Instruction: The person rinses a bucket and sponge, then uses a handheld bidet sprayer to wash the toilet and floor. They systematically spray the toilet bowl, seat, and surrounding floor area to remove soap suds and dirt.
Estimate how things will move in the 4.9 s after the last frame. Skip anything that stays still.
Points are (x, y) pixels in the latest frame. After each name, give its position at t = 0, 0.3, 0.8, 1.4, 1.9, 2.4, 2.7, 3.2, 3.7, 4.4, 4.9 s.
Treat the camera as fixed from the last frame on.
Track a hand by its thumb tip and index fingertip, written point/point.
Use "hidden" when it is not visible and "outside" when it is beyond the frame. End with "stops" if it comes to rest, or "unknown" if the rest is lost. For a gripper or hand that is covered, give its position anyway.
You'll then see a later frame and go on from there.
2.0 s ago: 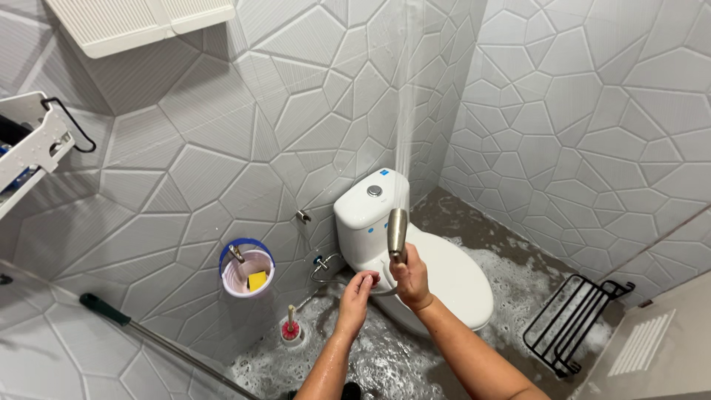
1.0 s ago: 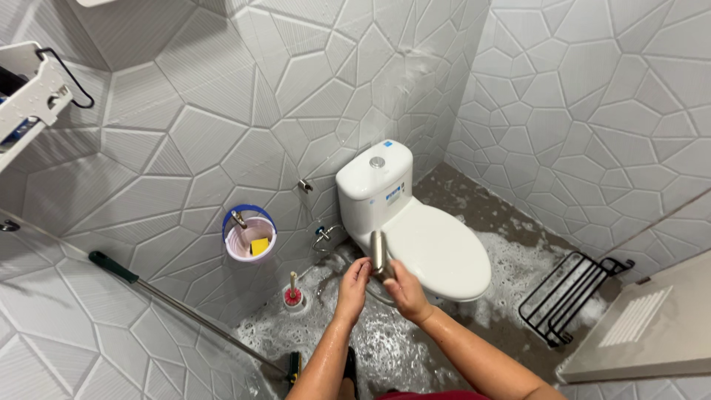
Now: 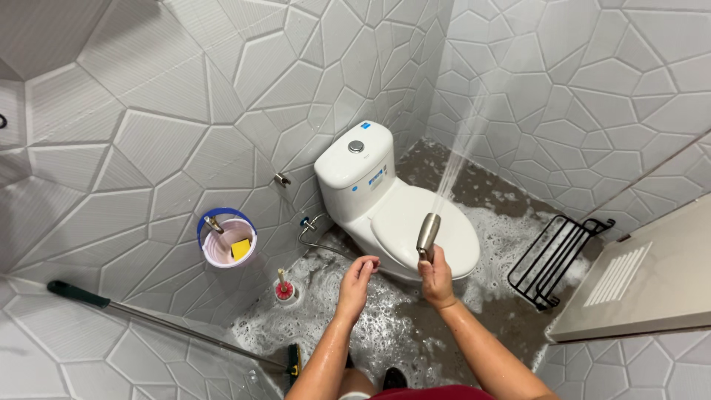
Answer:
metal handheld bidet sprayer: (428, 237) (418, 247) (420, 256) (484, 299) (458, 303) (425, 271) (418, 250) (410, 253) (387, 294) (412, 233) (426, 284)
left hand: (370, 261)/(378, 258) (379, 259)/(386, 259) (371, 265)/(379, 264) (413, 295)/(420, 294) (411, 306)/(417, 306) (395, 290)/(402, 289) (397, 280)/(403, 280) (417, 237)/(418, 235) (382, 258)/(386, 252) (373, 305)/(376, 297) (411, 329)/(413, 321)
right hand: (424, 260)/(421, 249) (415, 272)/(415, 259) (408, 278)/(408, 273) (464, 313)/(462, 309) (442, 323)/(437, 319) (415, 297)/(420, 286) (413, 277)/(411, 267) (429, 277)/(413, 258) (419, 307)/(387, 292) (422, 262)/(408, 253) (434, 310)/(426, 309)

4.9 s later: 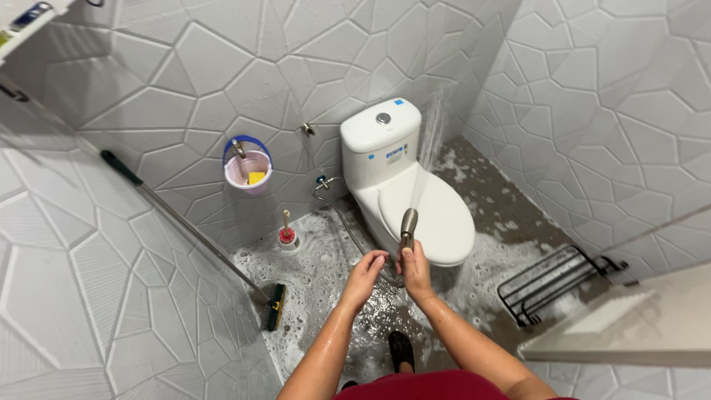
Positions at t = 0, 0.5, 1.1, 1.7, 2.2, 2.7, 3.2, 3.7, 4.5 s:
metal handheld bidet sprayer: (408, 227) (416, 236) (432, 229) (405, 189) (301, 198) (287, 216) (416, 200) (342, 204) (342, 195)
left hand: (381, 259)/(387, 256) (406, 269)/(409, 258) (417, 244)/(423, 240) (393, 214)/(404, 200) (307, 225)/(302, 208) (298, 236)/(294, 221) (408, 227)/(408, 211) (356, 225)/(345, 209) (349, 229)/(347, 233)
right hand: (407, 248)/(401, 250) (410, 262)/(411, 250) (424, 246)/(418, 244) (400, 214)/(400, 203) (306, 219)/(303, 205) (292, 242)/(287, 224) (404, 219)/(407, 203) (348, 231)/(343, 203) (337, 212)/(337, 204)

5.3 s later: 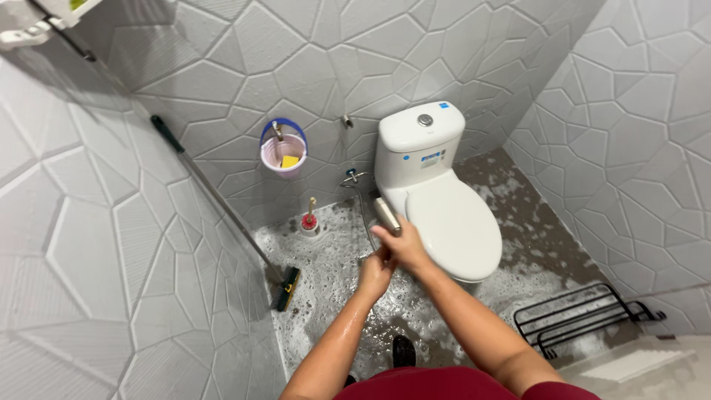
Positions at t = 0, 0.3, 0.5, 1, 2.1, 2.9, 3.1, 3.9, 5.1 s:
metal handheld bidet sprayer: (387, 217) (399, 205) (511, 196) (397, 234) (423, 214) (461, 198) (472, 194) (403, 216) (313, 193)
left hand: (395, 258)/(393, 245) (381, 268)/(375, 254) (371, 272)/(369, 263) (367, 262)/(368, 255) (371, 246)/(371, 241) (403, 235)/(403, 231) (404, 236)/(403, 231) (376, 247)/(376, 243) (299, 198)/(302, 189)
right hand: (374, 228)/(381, 216) (385, 209)/(386, 209) (495, 191)/(495, 200) (388, 238)/(394, 232) (416, 217)/(423, 212) (456, 202)/(462, 208) (457, 200)/(462, 206) (396, 225)/(403, 221) (304, 207)/(304, 193)

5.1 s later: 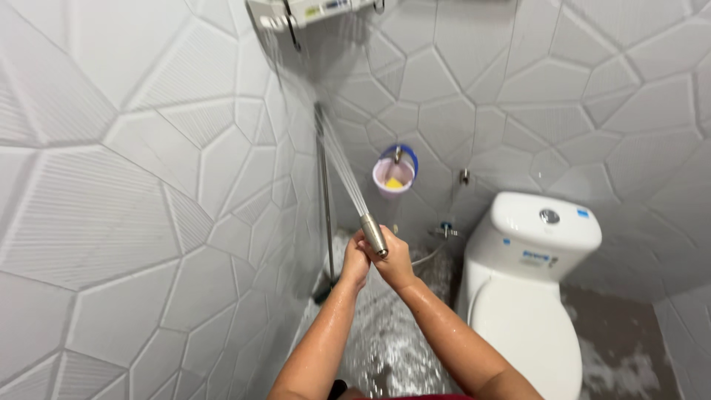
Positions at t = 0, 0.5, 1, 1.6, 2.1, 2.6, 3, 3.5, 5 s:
metal handheld bidet sprayer: (374, 237) (407, 208) (394, 243) (426, 238) (404, 274) (392, 249) (435, 251) (479, 237) (459, 267)
left hand: (369, 235)/(377, 228) (372, 225)/(381, 222) (369, 243)/(376, 239) (377, 255)/(385, 252) (369, 256)/(377, 254) (366, 248)/(373, 246) (403, 247)/(407, 245) (432, 263)/(433, 257) (420, 280)/(422, 274)
right hand: (360, 243)/(368, 232) (389, 211)/(396, 213) (379, 249)/(384, 245) (409, 242)/(418, 247) (392, 280)/(401, 278) (380, 257)/(387, 243) (425, 263)/(424, 245) (466, 248)/(471, 238) (449, 282)/(448, 263)

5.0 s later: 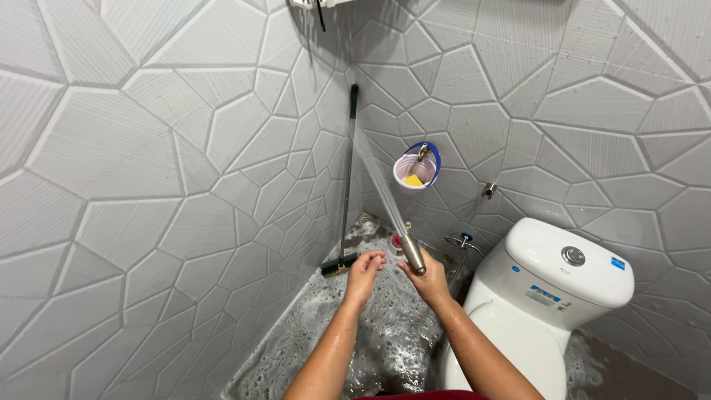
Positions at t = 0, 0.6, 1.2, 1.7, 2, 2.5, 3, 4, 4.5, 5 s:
metal handheld bidet sprayer: (412, 254) (459, 266) (514, 262) (498, 287) (479, 278) (524, 275) (670, 297) (635, 347) (605, 332) (655, 332)
left hand: (378, 258)/(383, 254) (418, 260)/(423, 255) (446, 287)/(449, 281) (438, 298)/(441, 291) (437, 300)/(440, 294) (484, 298)/(484, 291) (565, 310)/(564, 304) (565, 350)/(567, 346) (555, 349)/(556, 343) (586, 342)/(585, 337)
right hand: (396, 265)/(404, 248) (442, 279)/(448, 260) (497, 270)/(502, 265) (481, 294)/(489, 286) (470, 291)/(478, 286) (517, 288)/(526, 283) (648, 298)/(652, 299) (618, 349)/(623, 356) (594, 341)/(599, 345) (636, 336)/(638, 337)

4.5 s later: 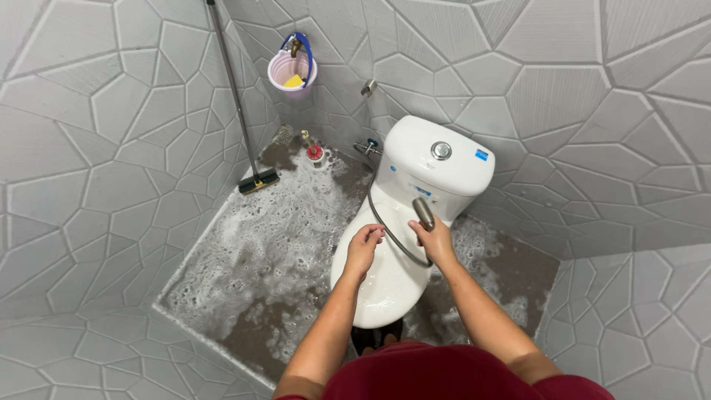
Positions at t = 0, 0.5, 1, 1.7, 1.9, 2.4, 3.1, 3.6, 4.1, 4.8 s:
metal handheld bidet sprayer: (423, 214) (454, 210) (481, 285) (418, 302) (415, 303) (422, 308) (347, 313) (247, 242) (231, 187) (245, 217)
left hand: (379, 232)/(385, 228) (403, 224)/(407, 220) (375, 231)/(382, 231) (368, 261)/(375, 265) (372, 271)/(378, 274) (378, 275)/(384, 278) (320, 250)/(327, 255) (261, 204)/(270, 211) (248, 182)/(258, 187) (252, 207)/(261, 209)
right hand: (411, 223)/(419, 227) (436, 214)/(443, 216) (467, 271)/(467, 282) (404, 289)/(407, 298) (400, 290)/(401, 300) (408, 297)/(410, 304) (341, 290)/(342, 301) (243, 221)/(248, 231) (219, 178)/(229, 185) (231, 209)/(244, 215)

